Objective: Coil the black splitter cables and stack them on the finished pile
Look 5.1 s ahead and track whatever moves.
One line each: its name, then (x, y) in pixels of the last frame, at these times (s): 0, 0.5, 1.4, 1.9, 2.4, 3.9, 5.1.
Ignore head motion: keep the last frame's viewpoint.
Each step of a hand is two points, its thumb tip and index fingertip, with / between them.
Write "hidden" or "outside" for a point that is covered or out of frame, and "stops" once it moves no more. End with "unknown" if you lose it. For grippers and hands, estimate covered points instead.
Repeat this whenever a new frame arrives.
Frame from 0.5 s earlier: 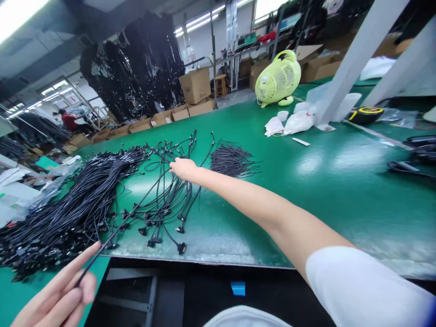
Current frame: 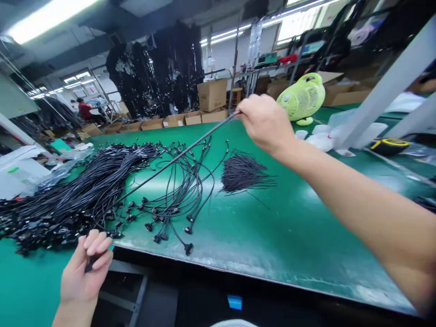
black splitter cable: (178, 156) (270, 244) (277, 232) (280, 240) (289, 259) (260, 286) (251, 231)
black twist tie: (258, 199) (258, 199) (258, 199) (258, 199) (258, 199) (258, 199) (265, 209)
left hand: (91, 237)/(89, 248) (253, 268)/(255, 275) (270, 239)/(274, 256) (265, 240)/(270, 259) (284, 267)/(284, 290) (264, 278)/(255, 293) (253, 234)/(254, 238)
right hand: (236, 114)/(235, 119) (278, 239)/(290, 237) (285, 230)/(280, 223) (300, 224)/(292, 236) (280, 230)/(279, 229) (270, 284)/(271, 286) (275, 215)/(276, 218)

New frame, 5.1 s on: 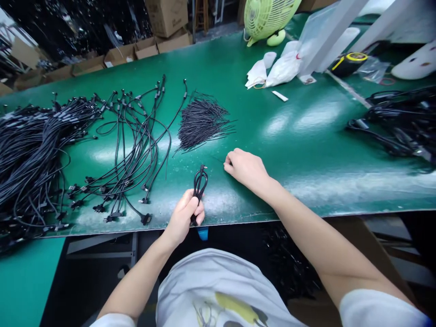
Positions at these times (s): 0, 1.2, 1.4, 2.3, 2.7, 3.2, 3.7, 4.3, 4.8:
black splitter cable: (199, 191) (206, 197) (206, 195) (208, 182) (196, 211) (206, 195) (206, 217) (215, 191) (210, 189)
left hand: (199, 195)/(204, 195) (210, 207)/(211, 206) (210, 212)/(207, 203) (210, 209)/(209, 207) unknown
right hand: (228, 164)/(229, 167) (198, 219)/(206, 214) (194, 221)/(204, 215) (209, 195)/(215, 201) (207, 214)/(210, 214) (208, 202)/(210, 209) (216, 218)/(220, 226) (223, 205)/(217, 195) (226, 194)/(220, 180)

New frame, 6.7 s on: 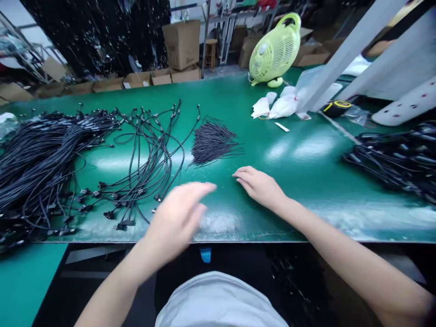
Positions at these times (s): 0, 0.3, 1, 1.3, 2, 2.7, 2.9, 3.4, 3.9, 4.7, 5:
black splitter cable: hidden (162, 172) (139, 137) (141, 136) (201, 205) (210, 209) (219, 211) (226, 231) (232, 233) (236, 242) (231, 232)
left hand: (178, 208)/(178, 193) (155, 202)/(155, 193) (98, 201)/(104, 200) (1, 223)/(33, 241) (168, 202)/(180, 210) (204, 211)/(213, 221) (206, 209)/(214, 231) (234, 239)/(228, 253) (231, 222)/(239, 237) (241, 240)/(235, 249) (233, 232)/(230, 245)
right hand: (243, 180)/(237, 177) (203, 182)/(199, 184) (175, 97)/(176, 98) (219, 85)/(223, 85) (252, 181)/(249, 181) (224, 197)/(221, 202) (230, 191)/(228, 208) (221, 206)/(220, 207) (224, 189)/(220, 198) (245, 237)/(252, 245) (242, 234)/(241, 230)

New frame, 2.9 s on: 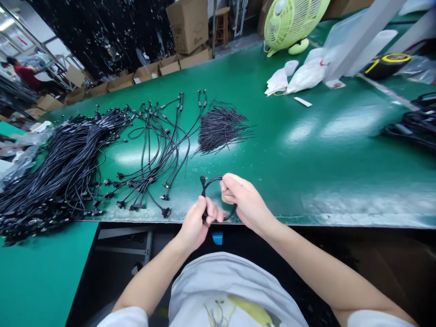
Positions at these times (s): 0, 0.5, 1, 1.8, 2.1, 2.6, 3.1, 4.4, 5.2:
black splitter cable: (215, 193) (223, 212) (227, 213) (235, 222) (231, 214) (224, 199) (203, 183) (214, 194) (220, 206)
left hand: (203, 192)/(213, 212) (230, 218)/(228, 233) (227, 203)/(236, 217) (240, 221)/(234, 229) (233, 214)/(230, 225) (216, 201)/(216, 211) (199, 190)/(205, 197) (215, 196)/(222, 199) (224, 205)/(222, 212)
right hand: (224, 174)/(226, 191) (217, 188)/(218, 190) (217, 172)/(216, 181) (243, 218)/(251, 225) (241, 215)/(242, 212) (229, 181)/(230, 185) (247, 149)/(247, 150) (225, 198)/(213, 191) unknown

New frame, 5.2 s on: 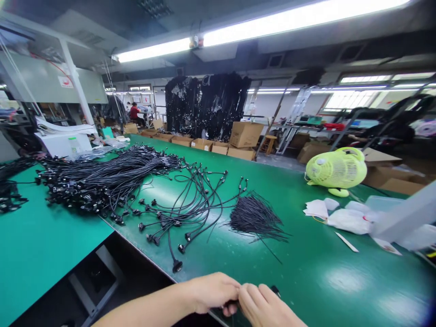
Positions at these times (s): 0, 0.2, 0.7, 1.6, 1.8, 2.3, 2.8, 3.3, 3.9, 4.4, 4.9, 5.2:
black splitter cable: (242, 298) (251, 293) (245, 266) (230, 294) (245, 291) (238, 296) (239, 278) (240, 271) (254, 282) (243, 266) (248, 275) (252, 275)
left hand: (247, 298)/(241, 306) (248, 298)/(248, 305) (241, 279)/(243, 263) (243, 253)/(248, 275) outside (242, 275)/(256, 287) (244, 285)/(243, 272) (242, 281)/(243, 270) (250, 288)/(247, 314) (243, 275)/(240, 290) (245, 277)/(247, 287) (251, 284)/(249, 286)

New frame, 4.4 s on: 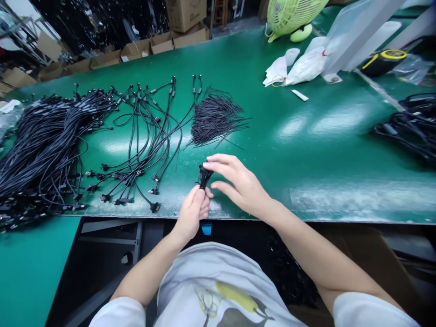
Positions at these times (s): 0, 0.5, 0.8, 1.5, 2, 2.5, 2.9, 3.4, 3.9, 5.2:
black splitter cable: (203, 182) (210, 185) (214, 182) (210, 192) (215, 194) (213, 187) (212, 185) (208, 179) (213, 175) (196, 177)
left hand: (206, 188)/(208, 198) (208, 188)/(213, 192) (214, 190)/(215, 190) (202, 181)/(221, 198) (225, 200)/(225, 203) (215, 192)/(221, 205) (209, 191)/(217, 188) (211, 185)/(213, 191) (215, 183)/(220, 183) (200, 177)/(204, 184)
right hand: (211, 185)/(203, 165) (208, 183)/(214, 177) (212, 163)/(222, 170) (210, 169)/(212, 168) (203, 170)/(209, 181) (214, 181)/(206, 172) (220, 171)/(213, 170) (220, 170)/(210, 163) (215, 173)/(221, 174) (206, 200)/(203, 180)

